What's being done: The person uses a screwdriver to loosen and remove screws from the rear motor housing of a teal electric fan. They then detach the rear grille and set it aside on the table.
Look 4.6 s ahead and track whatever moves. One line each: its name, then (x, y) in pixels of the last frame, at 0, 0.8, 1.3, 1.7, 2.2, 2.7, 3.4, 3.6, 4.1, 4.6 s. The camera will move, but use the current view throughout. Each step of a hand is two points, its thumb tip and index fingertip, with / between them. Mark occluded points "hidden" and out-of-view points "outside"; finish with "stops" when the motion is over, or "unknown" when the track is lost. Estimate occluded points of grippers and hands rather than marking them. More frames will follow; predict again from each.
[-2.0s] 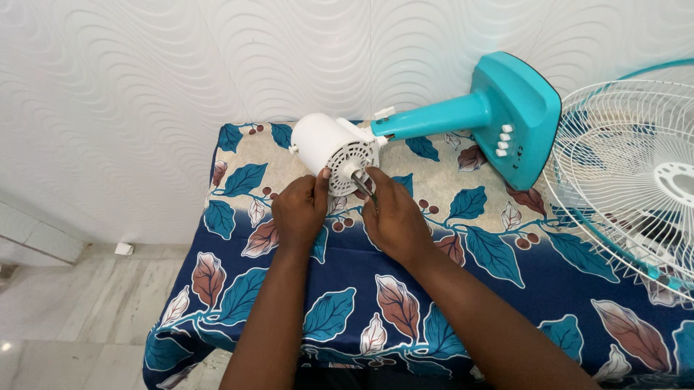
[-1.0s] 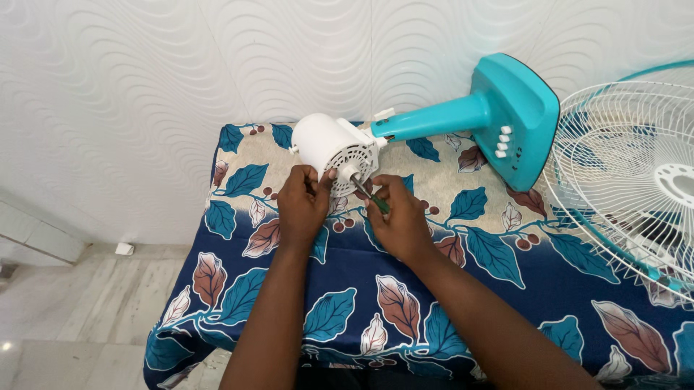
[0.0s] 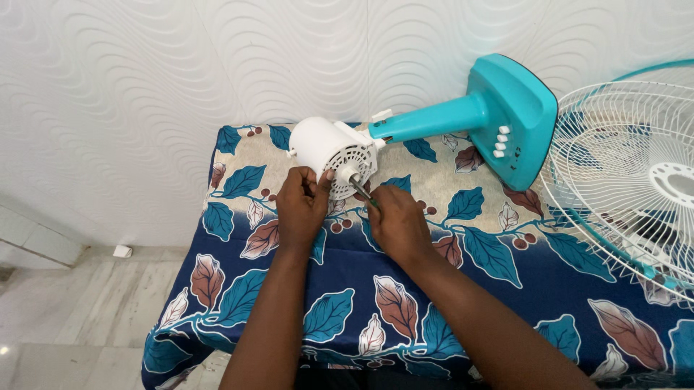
green-handled screwdriver: (371, 199) (371, 199) (370, 200) (367, 199) (369, 197) (380, 199) (378, 191) (379, 189) (375, 180) (387, 183)
left hand: (332, 174)/(316, 182) (331, 173)/(316, 181) (332, 174)/(317, 182) (331, 173)/(315, 182) (332, 173)/(316, 182) (330, 172)/(315, 182) (317, 164)/(308, 173) (316, 163)/(308, 172) (350, 191)/(300, 150) (347, 184)/(326, 141)
right hand: (369, 202)/(374, 201) (369, 204)/(366, 179) (367, 206)/(368, 175) (369, 209)/(362, 178) (367, 205)/(365, 180) (376, 203)/(376, 189) (364, 199)/(370, 190) (360, 195)/(378, 168) (370, 187)/(371, 165) (382, 192)/(383, 176)

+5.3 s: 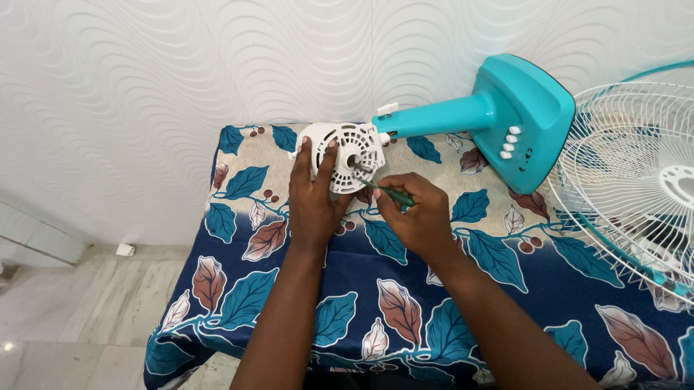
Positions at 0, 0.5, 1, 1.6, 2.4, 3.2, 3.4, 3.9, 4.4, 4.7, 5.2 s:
left hand: (359, 183)/(331, 142) (357, 186)/(336, 146) (355, 185)/(336, 146) (355, 186)/(338, 145) (352, 183)/(344, 149) stops
right hand: (377, 193)/(381, 183) (374, 192)/(381, 188) (373, 193)/(378, 189) (375, 199)/(374, 175) (374, 197)/(383, 174) (377, 195)/(383, 175) (378, 198)/(380, 176) (378, 202)/(376, 176) (377, 198)/(387, 194) stops

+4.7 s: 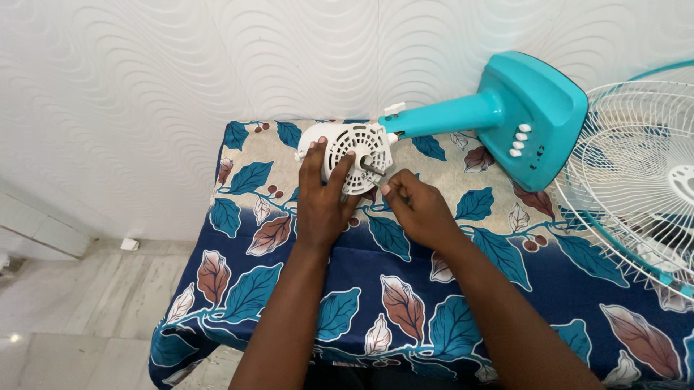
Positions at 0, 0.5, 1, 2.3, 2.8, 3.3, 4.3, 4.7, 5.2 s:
green-handled screwdriver: (387, 192) (384, 192) (379, 191) (389, 188) (392, 189) (390, 193) (398, 185) (394, 215) (394, 200)
right hand: (384, 190)/(392, 194) (382, 193)/(392, 191) (378, 189)/(382, 190) (368, 188)/(373, 184) (377, 189)/(382, 182) (372, 190)/(378, 181) (388, 187)/(384, 176) (385, 207)/(387, 191) (397, 187)/(381, 188)

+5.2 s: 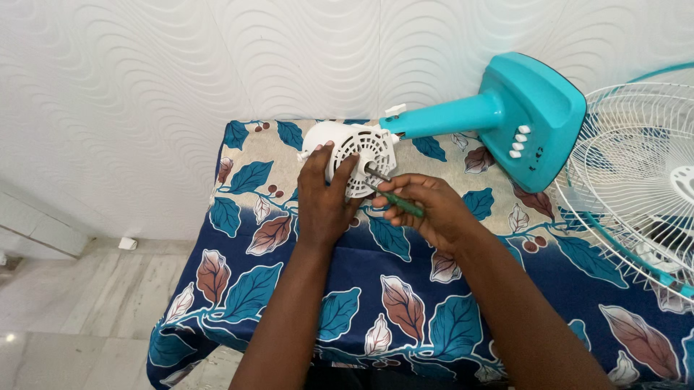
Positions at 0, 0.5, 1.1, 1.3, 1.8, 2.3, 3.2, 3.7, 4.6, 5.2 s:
green-handled screwdriver: (395, 200) (408, 186) (401, 191) (400, 190) (403, 188) (398, 194) (395, 198) (381, 203) (379, 203) (386, 195)
right hand: (398, 187)/(383, 188) (394, 191)/(399, 181) (387, 195)/(394, 183) (385, 193)/(397, 184) (391, 183)/(411, 191) (383, 192)/(406, 196) (389, 200)/(395, 191) (380, 217)/(383, 200) (372, 217)/(382, 203) (383, 206)/(387, 198)

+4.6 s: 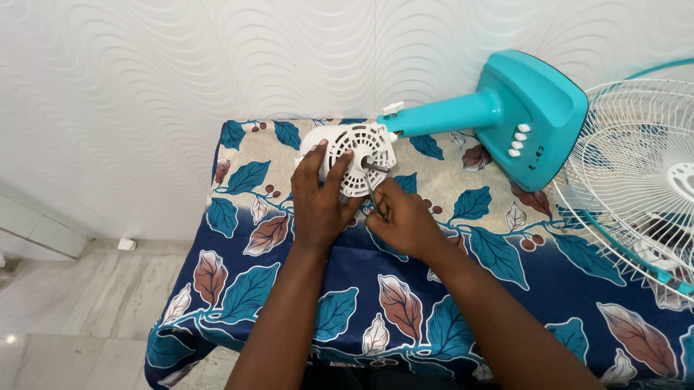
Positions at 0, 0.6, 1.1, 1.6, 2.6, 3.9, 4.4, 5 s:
green-handled screwdriver: (376, 203) (383, 195) (389, 189) (400, 181) (384, 201) (368, 211) stops
left hand: (365, 188)/(348, 152) (367, 189)/(348, 153) (367, 189)/(350, 155) (362, 191)/(345, 152) (339, 200)/(339, 174) (289, 239)/(285, 231) (293, 241)/(281, 219) (342, 229)/(337, 219)
right hand: (370, 217)/(380, 202) (380, 206)/(384, 198) (368, 186)/(373, 175) (380, 183)/(385, 175) (382, 211)/(376, 200) (369, 218)/(364, 207) (371, 219)/(363, 209) (357, 218)/(356, 213)

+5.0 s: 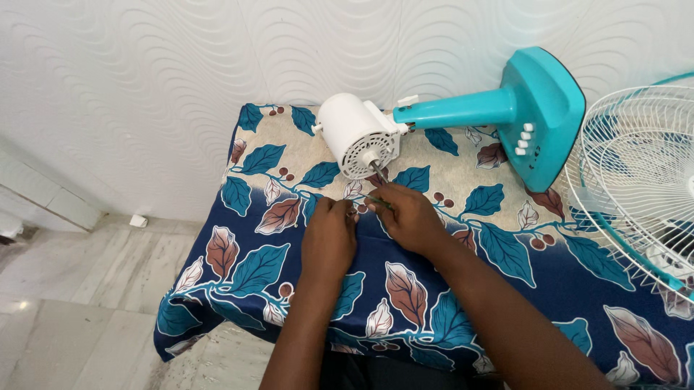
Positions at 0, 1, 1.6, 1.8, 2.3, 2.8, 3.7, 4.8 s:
green-handled screwdriver: (377, 200) (376, 203) (371, 212) stops
small metal screw: hidden hidden hidden (355, 221) (339, 229) (298, 233) hidden hidden
left hand: (355, 215)/(350, 205) (287, 224)/(283, 221) (352, 229)/(349, 213) (354, 224)/(352, 217) (340, 231)/(335, 227) (297, 241)/(287, 232) (296, 231)/(292, 226) (289, 224)/(287, 221)
right hand: (371, 206)/(370, 201) (368, 209)/(367, 204) (361, 220)/(357, 213) (360, 222)/(358, 216) (355, 226)/(352, 217) (355, 224)/(351, 213) (356, 222)/(354, 214) (359, 222)/(357, 216)

